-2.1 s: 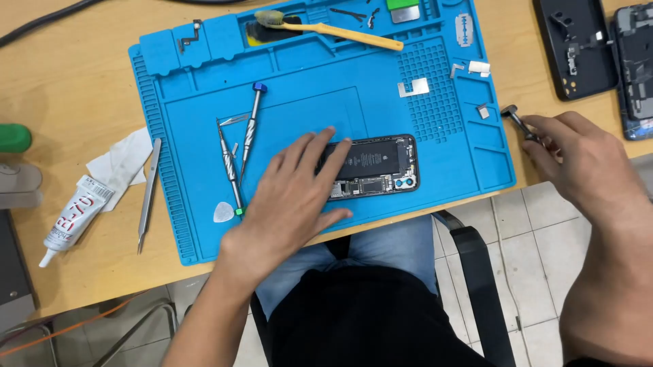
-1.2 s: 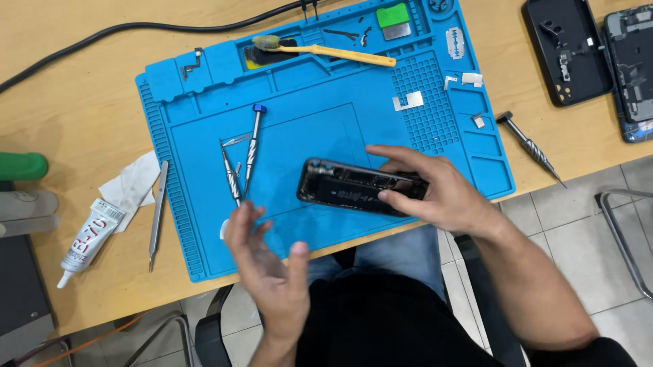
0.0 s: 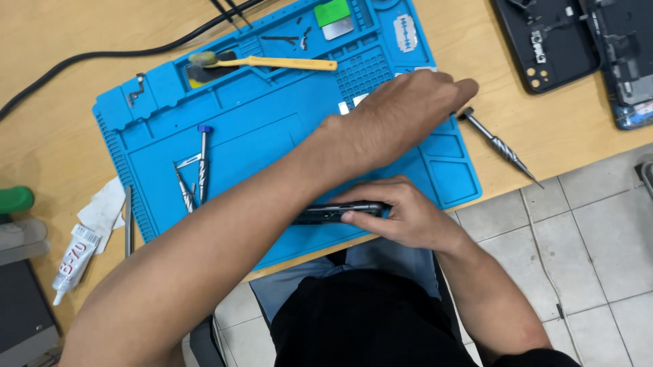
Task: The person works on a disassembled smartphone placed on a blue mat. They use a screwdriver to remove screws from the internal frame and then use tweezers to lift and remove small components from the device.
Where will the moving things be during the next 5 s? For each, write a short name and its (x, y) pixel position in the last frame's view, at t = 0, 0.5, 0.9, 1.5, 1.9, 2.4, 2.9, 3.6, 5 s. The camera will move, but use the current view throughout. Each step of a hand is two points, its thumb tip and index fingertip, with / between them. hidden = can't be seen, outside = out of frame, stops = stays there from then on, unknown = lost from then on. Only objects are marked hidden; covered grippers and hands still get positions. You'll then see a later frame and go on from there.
opened black smartphone: (332, 213) (327, 209) (319, 209) (318, 208) (316, 212) (312, 212) (313, 211) (311, 210) (290, 279)
left hand: (433, 113)/(449, 102) (341, 207)/(343, 205) (340, 201)/(342, 201) (335, 213)/(342, 198) (298, 228)/(270, 178) (287, 217)/(278, 196) (286, 216)/(280, 199) (282, 215)/(278, 197) (235, 300)/(212, 282)
right hand: (343, 211)/(327, 200) (339, 214)/(333, 203) (341, 212)/(335, 197) (340, 209)/(335, 201) (339, 210)/(332, 196) (326, 208)/(329, 195) (326, 207)/(331, 197) (324, 205)/(329, 194) (298, 283)/(289, 270)

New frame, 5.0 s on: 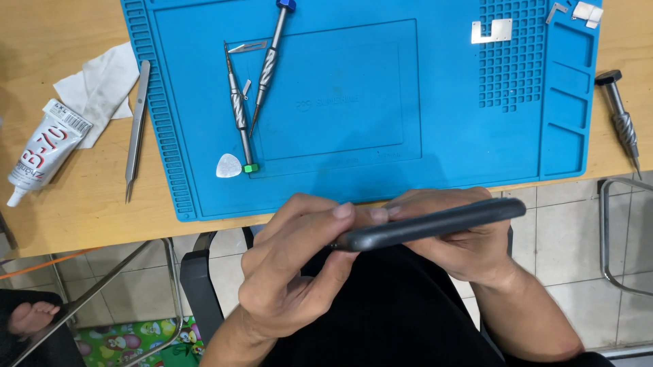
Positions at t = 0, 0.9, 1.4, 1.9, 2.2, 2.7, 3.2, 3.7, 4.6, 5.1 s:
opened black smartphone: (423, 226) (393, 209) (392, 212) (386, 200) (381, 195) (354, 180) (368, 197) (382, 207) (423, 276) (429, 303)
left hand: (357, 242)/(348, 212) (346, 236)/(316, 198) (348, 243)/(322, 211) (349, 229)/(327, 199) (346, 223)/(321, 188) (348, 220)/(315, 193) (367, 244)/(322, 211) (372, 251)/(345, 230) (384, 270)/(366, 248) (380, 291)/(368, 271)
right hand: (396, 232)/(394, 214) (394, 244)/(397, 228) (392, 236)/(393, 227) (394, 225)/(393, 213) (390, 225)/(390, 210) (402, 201)/(433, 193) (415, 207)/(433, 200) (402, 208)/(417, 197) (443, 257)/(393, 242) (404, 264)/(394, 251)

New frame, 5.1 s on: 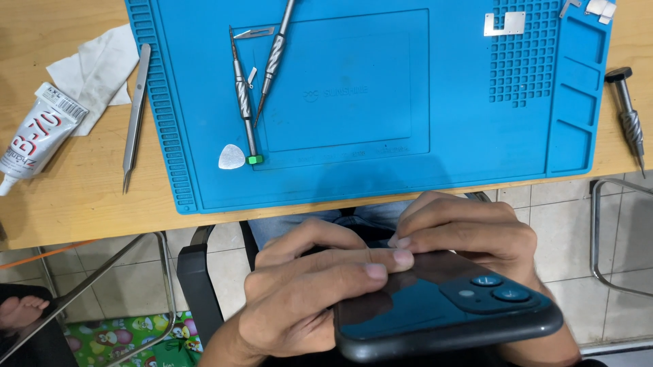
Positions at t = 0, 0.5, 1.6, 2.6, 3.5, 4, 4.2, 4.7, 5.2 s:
opened black smartphone: (441, 301) (436, 280) (398, 257) (380, 214) (425, 318) (429, 319) (439, 313) (404, 228) (376, 140)
left hand: (393, 289)/(381, 268) (389, 282)/(378, 249) (376, 267)/(355, 245) (353, 244)/(330, 229) (356, 336)/(372, 319) (346, 366)/(375, 302) (367, 307)/(383, 287) (365, 244)/(354, 220) (314, 202)/(224, 138)
right hand: (413, 261)/(402, 248) (425, 259)/(396, 248) (424, 239)/(449, 229) (416, 243)/(463, 224) (438, 286)/(427, 264) (434, 284)/(413, 254) (474, 272)/(412, 251) (412, 236)/(416, 227) (410, 141)/(388, 115)

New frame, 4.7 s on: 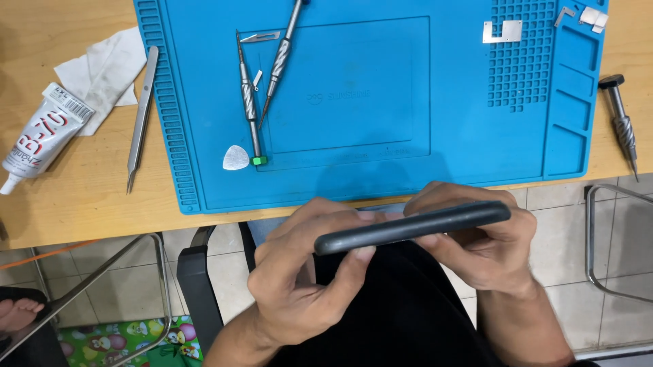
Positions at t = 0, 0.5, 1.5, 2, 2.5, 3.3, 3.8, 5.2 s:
opened black smartphone: (410, 227) (380, 142) (361, 135) (364, 137) (376, 132) stops
small narrow metal bracket: (257, 79) (257, 79) (257, 79) (257, 79) (257, 79) hidden hidden (330, 99)
left hand: (373, 242)/(363, 218) (322, 202)/(235, 138) (285, 171)/(258, 142) (280, 169)/(258, 140) (264, 167)/(243, 136) (259, 77)/(253, 75) (330, 105)/(336, 104) (314, 113)/(327, 104)
right hand: (418, 235)/(421, 227) (414, 143)/(393, 119) (361, 182)/(350, 112) (360, 171)/(341, 118) (378, 187)/(373, 123) (407, 164)/(421, 137) (372, 161)/(377, 140) (344, 113)/(344, 111)

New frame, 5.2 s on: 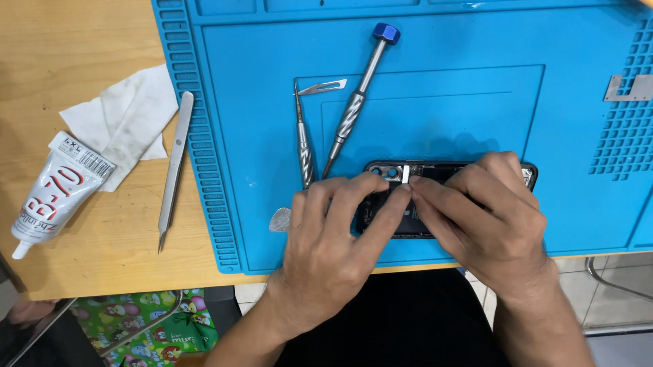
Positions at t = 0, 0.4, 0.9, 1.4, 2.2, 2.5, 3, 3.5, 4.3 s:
left hand: (386, 192)/(405, 187) (390, 186)/(404, 179) (389, 190)/(408, 174) (394, 193)/(408, 176) (414, 192)/(409, 183) (419, 185)/(410, 181) (381, 200)/(414, 175) (372, 214)/(411, 176) (400, 180)/(404, 171)
right hand: (417, 184)/(418, 183) (415, 182)/(417, 183) (417, 184)/(421, 186) (416, 183)/(419, 183) (424, 219)/(420, 194) (425, 219)/(420, 192) (422, 220)/(421, 193) (435, 210)/(421, 194) (436, 216)/(426, 196)

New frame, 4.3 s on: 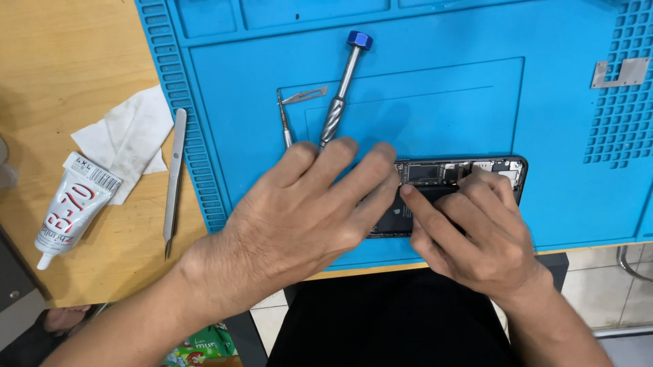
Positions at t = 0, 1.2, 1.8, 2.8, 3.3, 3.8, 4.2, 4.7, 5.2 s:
blue-capped screwdriver: (336, 110) (336, 110) (336, 110) (336, 110) (336, 110) (336, 110) (330, 108) (325, 107) (581, 100)
left hand: (368, 174)/(375, 165) (385, 169)/(378, 179) (390, 166)/(382, 172) (399, 169)/(394, 182) (399, 175)/(395, 170) (393, 180)/(384, 183) (388, 179)/(371, 191) (391, 179)/(375, 186) (393, 178)/(378, 179)
right hand: (420, 209)/(408, 190) (458, 202)/(443, 188) (454, 202)/(443, 194) (451, 205)/(439, 197) unknown

